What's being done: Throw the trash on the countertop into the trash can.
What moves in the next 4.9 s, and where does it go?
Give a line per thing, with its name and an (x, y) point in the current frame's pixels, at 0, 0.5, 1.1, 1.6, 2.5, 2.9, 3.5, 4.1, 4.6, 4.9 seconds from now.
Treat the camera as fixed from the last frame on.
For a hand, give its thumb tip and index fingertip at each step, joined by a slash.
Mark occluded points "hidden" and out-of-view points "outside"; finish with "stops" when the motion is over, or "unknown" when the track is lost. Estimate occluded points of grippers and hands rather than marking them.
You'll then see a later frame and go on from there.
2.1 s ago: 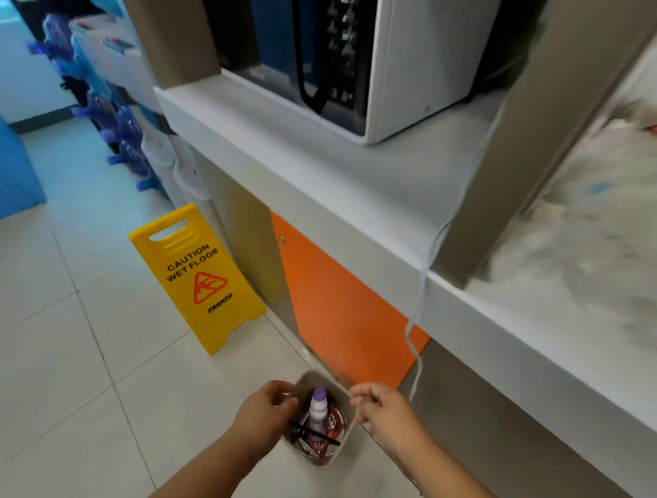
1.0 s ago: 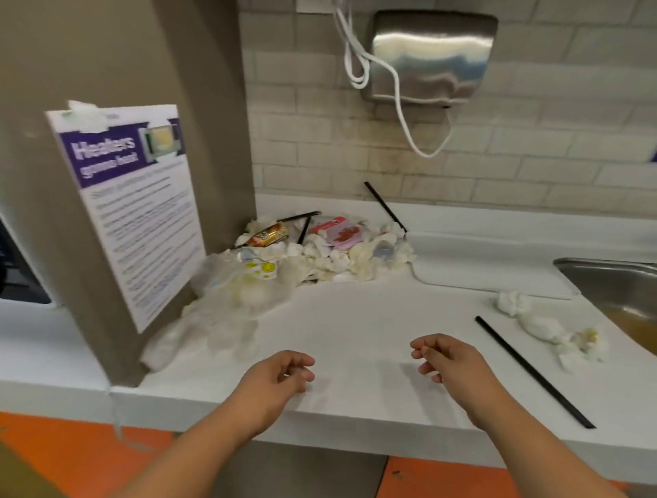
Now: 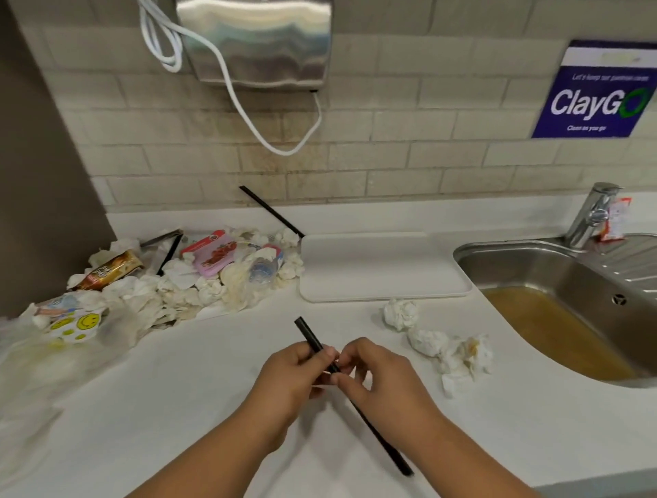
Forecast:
black straw: (354, 397) (322, 361) (302, 381) (244, 383) outside outside outside outside outside outside
stained crumpled tissue: (466, 360) (456, 360) (452, 348) (391, 335) outside outside outside outside stops
left hand: (331, 348)/(338, 355) (304, 318)/(315, 323) (283, 331)/(298, 337) (216, 337)/(236, 339) outside outside outside outside outside outside
right hand: (333, 374)/(339, 365) (430, 368)/(453, 332) (440, 337)/(441, 324) (377, 320)/(377, 311) outside outside outside outside outside outside

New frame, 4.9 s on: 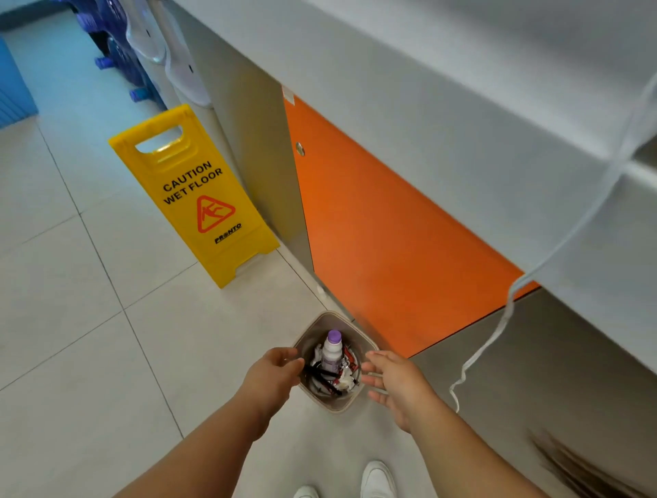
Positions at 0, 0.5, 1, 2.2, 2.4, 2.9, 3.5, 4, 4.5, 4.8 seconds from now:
left hand: (302, 361)/(300, 355) (287, 377)/(295, 371) (434, 449)/(441, 415) unknown
right hand: (370, 356)/(365, 358) (424, 362)/(411, 360) unknown

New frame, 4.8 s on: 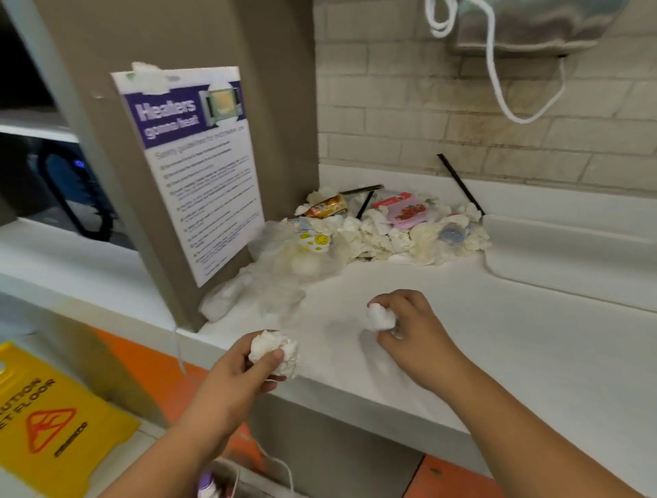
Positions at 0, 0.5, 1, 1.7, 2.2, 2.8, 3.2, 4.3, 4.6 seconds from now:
crumpled white tissue wad: (274, 353) (90, 449) (86, 485) outside outside outside outside hidden hidden
crumpled white tissue ball: (381, 316) (186, 429) (183, 469) (200, 489) (200, 489) (200, 489) (200, 489) hidden hidden
left hand: (280, 352)/(281, 338) (82, 446)/(89, 435) (77, 473)/(79, 466) (120, 492)/(122, 497) outside/(140, 492) (126, 490)/(129, 485) (108, 478)/(117, 472) (351, 304)/(365, 299) (394, 293)/(408, 290)
right hand: (379, 332)/(365, 306) (155, 451)/(161, 421) (164, 467)/(171, 453) (198, 479)/(193, 472) (208, 478)/(201, 479) (197, 451)/(191, 451) (184, 420)/(178, 420) (435, 281)/(425, 280) (503, 272)/(494, 271)

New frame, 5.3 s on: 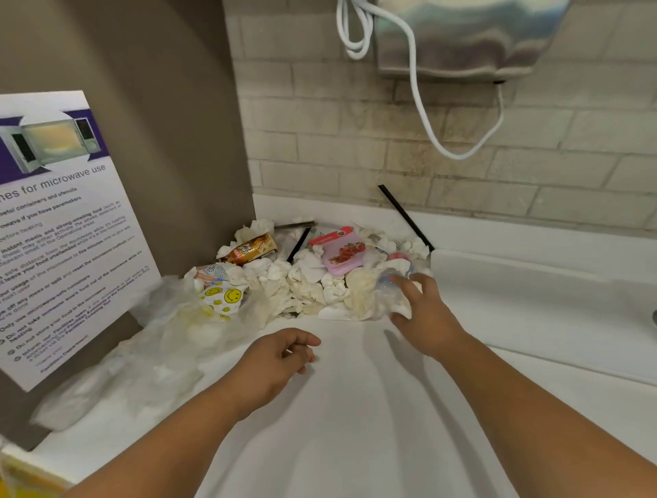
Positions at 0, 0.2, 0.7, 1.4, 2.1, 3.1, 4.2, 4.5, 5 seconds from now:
clear plastic bottle with pink and blue label: (390, 280) (387, 278) (406, 268) (330, 321) (316, 343) (271, 348) outside outside outside
loose off-white paper napkin: (363, 293) (363, 293) (363, 293) (363, 293) (357, 309) (359, 293) outside outside outside
left hand: (306, 350)/(320, 344) (309, 342)/(322, 335) (316, 329)/(326, 319) (283, 300)/(288, 298) (265, 310)/(268, 306) (224, 342)/(221, 329) outside outside outside
right hand: (391, 312)/(390, 275) (369, 301)/(374, 267) (397, 298)/(409, 276) (384, 297)/(372, 299) (374, 319)/(372, 307) (371, 302)/(367, 294) outside outside outside

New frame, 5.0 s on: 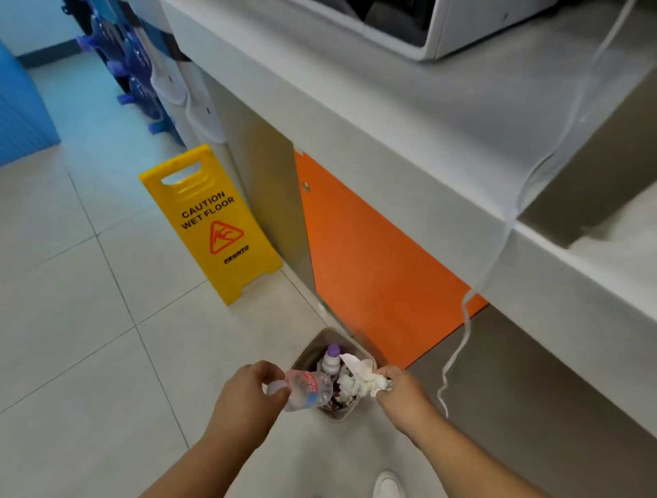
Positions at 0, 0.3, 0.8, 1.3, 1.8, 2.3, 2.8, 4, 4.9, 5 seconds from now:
clear plastic bottle with pink and blue label: (305, 389) (303, 395) (315, 395) (327, 376) stops
loose off-white paper napkin: (365, 377) (352, 384) (346, 384) (346, 384) (346, 384) hidden hidden hidden hidden hidden
left hand: (285, 386)/(285, 381) (287, 392)/(287, 387) (303, 391)/(301, 386) (298, 380)/(297, 377) (293, 384)/(300, 385) (387, 363)/(397, 363) outside outside outside outside
right hand: (381, 392)/(371, 381) (356, 393)/(354, 383) (358, 395)/(352, 389) (372, 384)/(364, 380) (430, 374)/(418, 370) outside/(644, 410) outside outside outside outside

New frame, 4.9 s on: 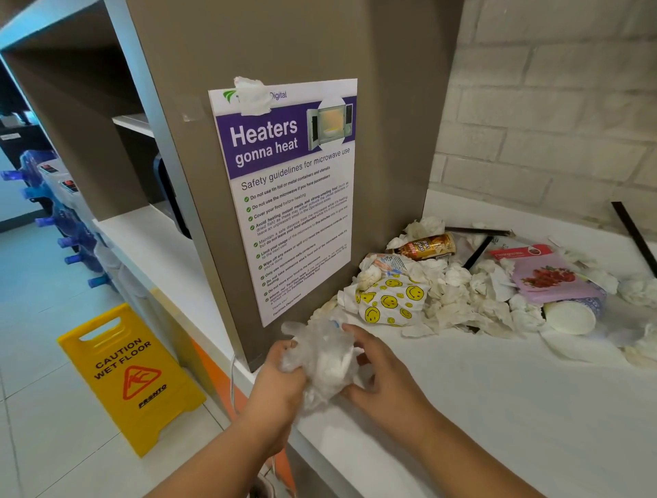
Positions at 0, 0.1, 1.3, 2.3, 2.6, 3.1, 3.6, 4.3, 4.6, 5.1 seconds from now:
translucent plastic bag: (321, 359) (323, 360) (235, 405) (254, 402) (321, 381) (338, 370) (281, 377) (128, 440) (127, 465) outside
smiley-face paper wrapper: (391, 301) (391, 301) (391, 301) (376, 354) (380, 424) (377, 438) (391, 394) (205, 451) (202, 485) outside
left hand: (319, 364)/(321, 359) (318, 364)/(315, 351) (236, 409)/(235, 381) (259, 406)/(260, 376) (317, 397)/(319, 365) (339, 384)/(336, 357) (281, 385)/(274, 359) (126, 453)/(126, 433) (128, 467)/(122, 458) outside
right hand: (333, 386)/(337, 326) (338, 381)/(342, 327) (337, 339)/(315, 315) (404, 255)/(394, 247) (391, 343)/(369, 334) (340, 432)/(367, 341) (367, 387)/(371, 352) (158, 441)/(162, 406) (171, 478)/(173, 461) (211, 492)/(219, 482)

